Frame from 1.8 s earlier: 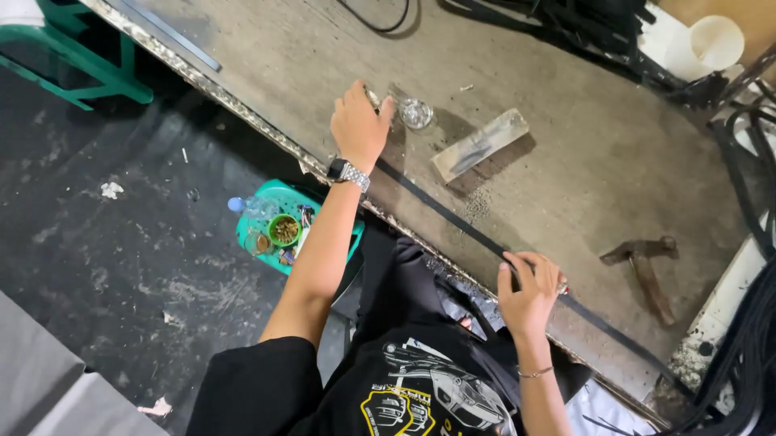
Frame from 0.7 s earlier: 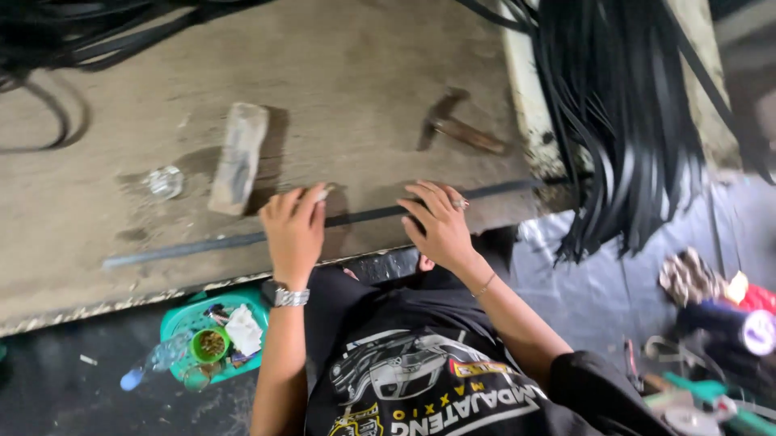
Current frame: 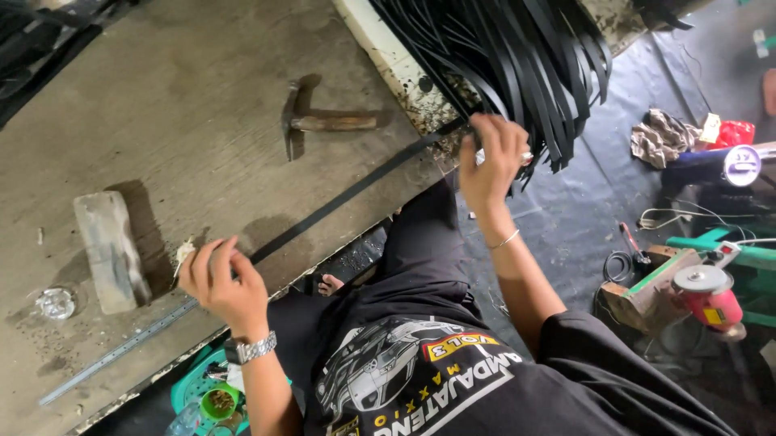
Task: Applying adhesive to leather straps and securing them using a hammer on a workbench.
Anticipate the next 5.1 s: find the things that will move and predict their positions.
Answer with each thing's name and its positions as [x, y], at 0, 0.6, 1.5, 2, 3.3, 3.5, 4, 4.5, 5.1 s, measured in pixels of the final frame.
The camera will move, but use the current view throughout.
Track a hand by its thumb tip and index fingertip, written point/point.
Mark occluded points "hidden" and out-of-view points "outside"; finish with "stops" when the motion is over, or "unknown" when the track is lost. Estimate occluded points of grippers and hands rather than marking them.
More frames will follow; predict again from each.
black leather strap with punched holes: [309, 222] [309, 222] [309, 222] [309, 222] [309, 222] [309, 222] [309, 222] [329, 194] [330, 185]
plain black leather strap: hidden [447, 91] [297, 144] [326, 155] [334, 228] [339, 227] [383, 248] [400, 200] [375, 211]
left hand: [224, 251]/[234, 239] [282, 219]/[291, 210] [269, 282]/[291, 261] [259, 289]/[271, 265] [105, 390]/[114, 378] [104, 378]/[106, 367] [112, 370]/[108, 356] [135, 353]/[135, 334] [126, 359]/[132, 352]
right hand: [466, 134]/[470, 118] [461, 126]/[473, 121] [320, 192]/[302, 186] [336, 188]/[328, 186] [485, 113]/[451, 118] [459, 123]/[446, 131] [439, 156]/[437, 131] [458, 100]/[454, 94] [479, 78]/[475, 90]

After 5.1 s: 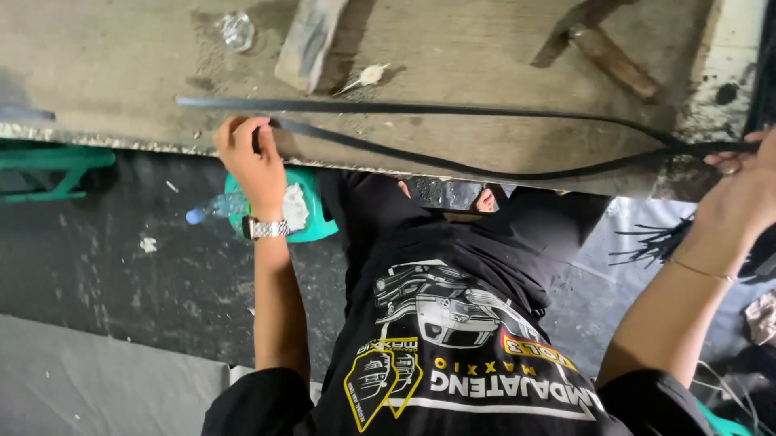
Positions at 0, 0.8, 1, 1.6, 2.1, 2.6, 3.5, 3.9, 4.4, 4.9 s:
plain black leather strap: [558, 174] [568, 182] [565, 175] [553, 140] [464, 135] [495, 142] [591, 160] [545, 156] [564, 155] [516, 146]
left hand: [260, 123]/[266, 121] [245, 115]/[248, 129] [250, 117]/[248, 130] [319, 119]/[319, 117] [546, 149]/[552, 131] [591, 150]/[602, 137] [605, 162]/[621, 157] [609, 163]/[623, 160] [577, 151]/[579, 150] [434, 142]/[434, 143]
right hand: [775, 130]/[753, 138] outside outside outside [681, 144]/[680, 143] [693, 153]/[688, 148] outside outside [610, 154]/[608, 148] [533, 150]/[529, 145]

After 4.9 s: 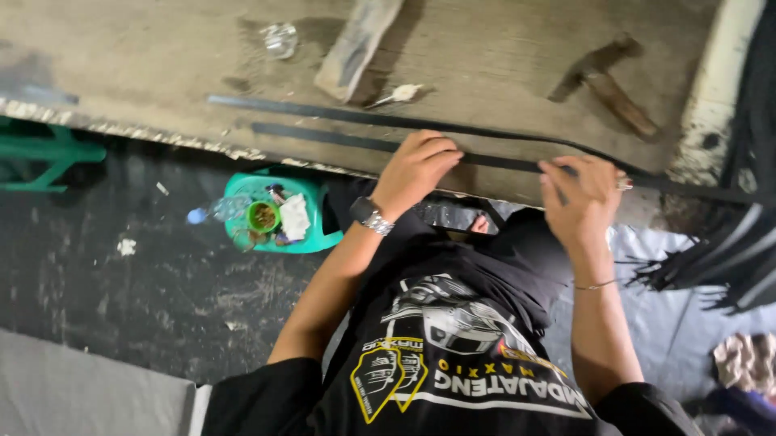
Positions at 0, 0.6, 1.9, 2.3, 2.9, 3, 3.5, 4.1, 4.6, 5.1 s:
black leather strap with punched holes: [509, 137] [509, 137] [493, 160] [505, 157] [537, 159] [542, 160] [581, 166] [532, 140] [560, 139] [562, 156]
plain black leather strap: [533, 167] [518, 167] [568, 168] [627, 163] [773, 220] outside outside outside outside outside
left hand: [459, 156]/[458, 158] [412, 143]/[412, 142] [419, 137]/[425, 133] [416, 133]/[422, 132] [577, 182]/[595, 158] [603, 185]/[624, 163] [617, 168]/[621, 168] [559, 134]/[561, 135] [529, 124]/[536, 124] [541, 175]/[545, 157]
right hand: [547, 172]/[544, 168] [521, 160]/[516, 160] [530, 168]/[543, 167] [633, 159]/[642, 173] [648, 174]/[645, 186] [653, 173]/[651, 187] [734, 195]/[733, 212] [654, 160]/[671, 183] outside outside

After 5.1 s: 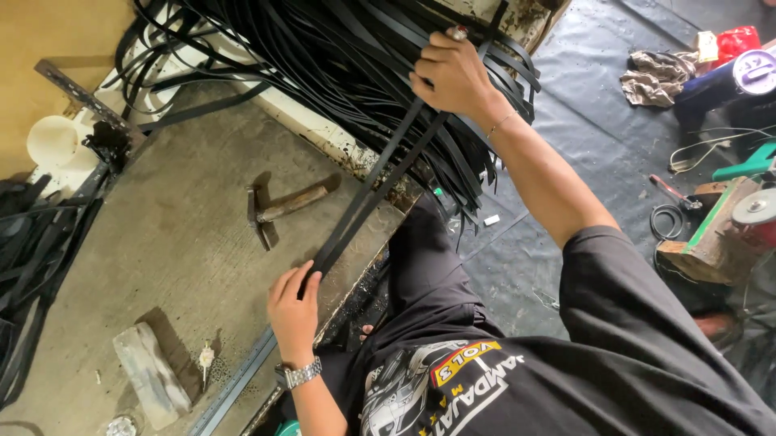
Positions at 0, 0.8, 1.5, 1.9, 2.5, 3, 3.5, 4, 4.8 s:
black leather strap with punched holes: [343, 220] [323, 239] [290, 285] [282, 296] [298, 283] [303, 280] [308, 276] [300, 289] [304, 284]
plain black leather strap: [361, 218] [285, 260] [260, 327] [249, 340] [254, 332] [255, 332] [255, 334] [247, 352] [258, 341]
left hand: [319, 276]/[310, 264] [313, 268]/[301, 263] [255, 338]/[248, 335] [254, 340]/[246, 339] [252, 344]/[245, 343] [252, 346]/[247, 347] [263, 366]/[245, 366] [226, 390]/[223, 391] [238, 378]/[231, 376]
right hand: [410, 71]/[424, 76] [306, 263]/[309, 262] [310, 244]/[302, 246] [295, 275]/[295, 276] [310, 256]/[314, 259] [317, 264]/[315, 258] stops

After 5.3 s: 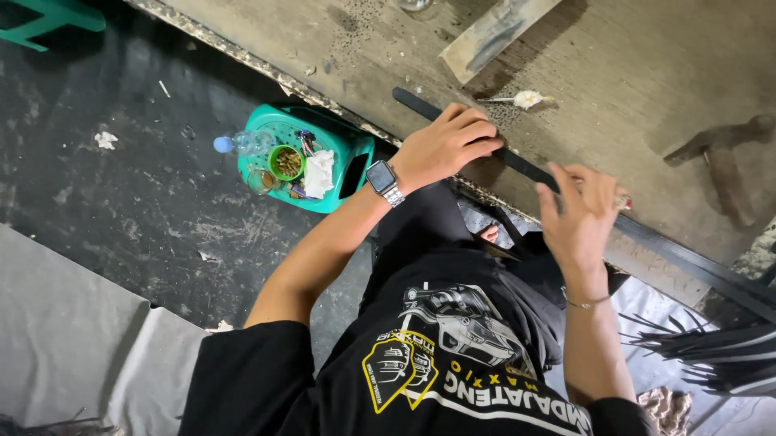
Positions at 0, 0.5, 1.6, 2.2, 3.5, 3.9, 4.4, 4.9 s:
black leather strap with punched holes: [637, 228] [637, 226] [650, 231] [655, 234] stops
plain black leather strap: [634, 234] [634, 232] [649, 236] [653, 239] stops
right hand: [542, 180]/[550, 170] [542, 180]/[550, 172] [551, 182]/[558, 173] [555, 188]/[561, 177] stops

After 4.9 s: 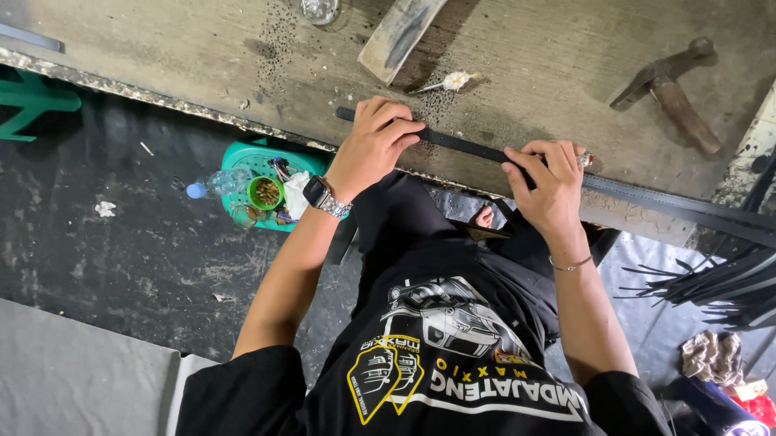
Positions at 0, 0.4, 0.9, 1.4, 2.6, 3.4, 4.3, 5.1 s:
black leather strap with punched holes: [609, 185] [609, 185] [617, 184] [672, 201] [603, 191] [624, 203] [554, 191] [565, 188]
plain black leather strap: [607, 191] [607, 191] [616, 191] [669, 207] [598, 199] [625, 211] [553, 198] [564, 194]
thin wooden glue brush: hidden hidden hidden hidden [756, 130] [556, 85] [467, 114] [487, 123]
left hand: [422, 134]/[419, 132] [420, 133]/[417, 130] [425, 135]/[424, 130] [429, 135]/[429, 128] [407, 139]/[404, 126] [419, 142]/[412, 139] [410, 141]/[411, 133] [413, 141]/[417, 132]
right hand: [504, 160]/[507, 150] [504, 160]/[506, 150] [507, 162]/[509, 151] [580, 187]/[577, 178] [716, 205]/[722, 195] [541, 153]/[541, 139] [417, 130]/[421, 127] [437, 133]/[440, 131]

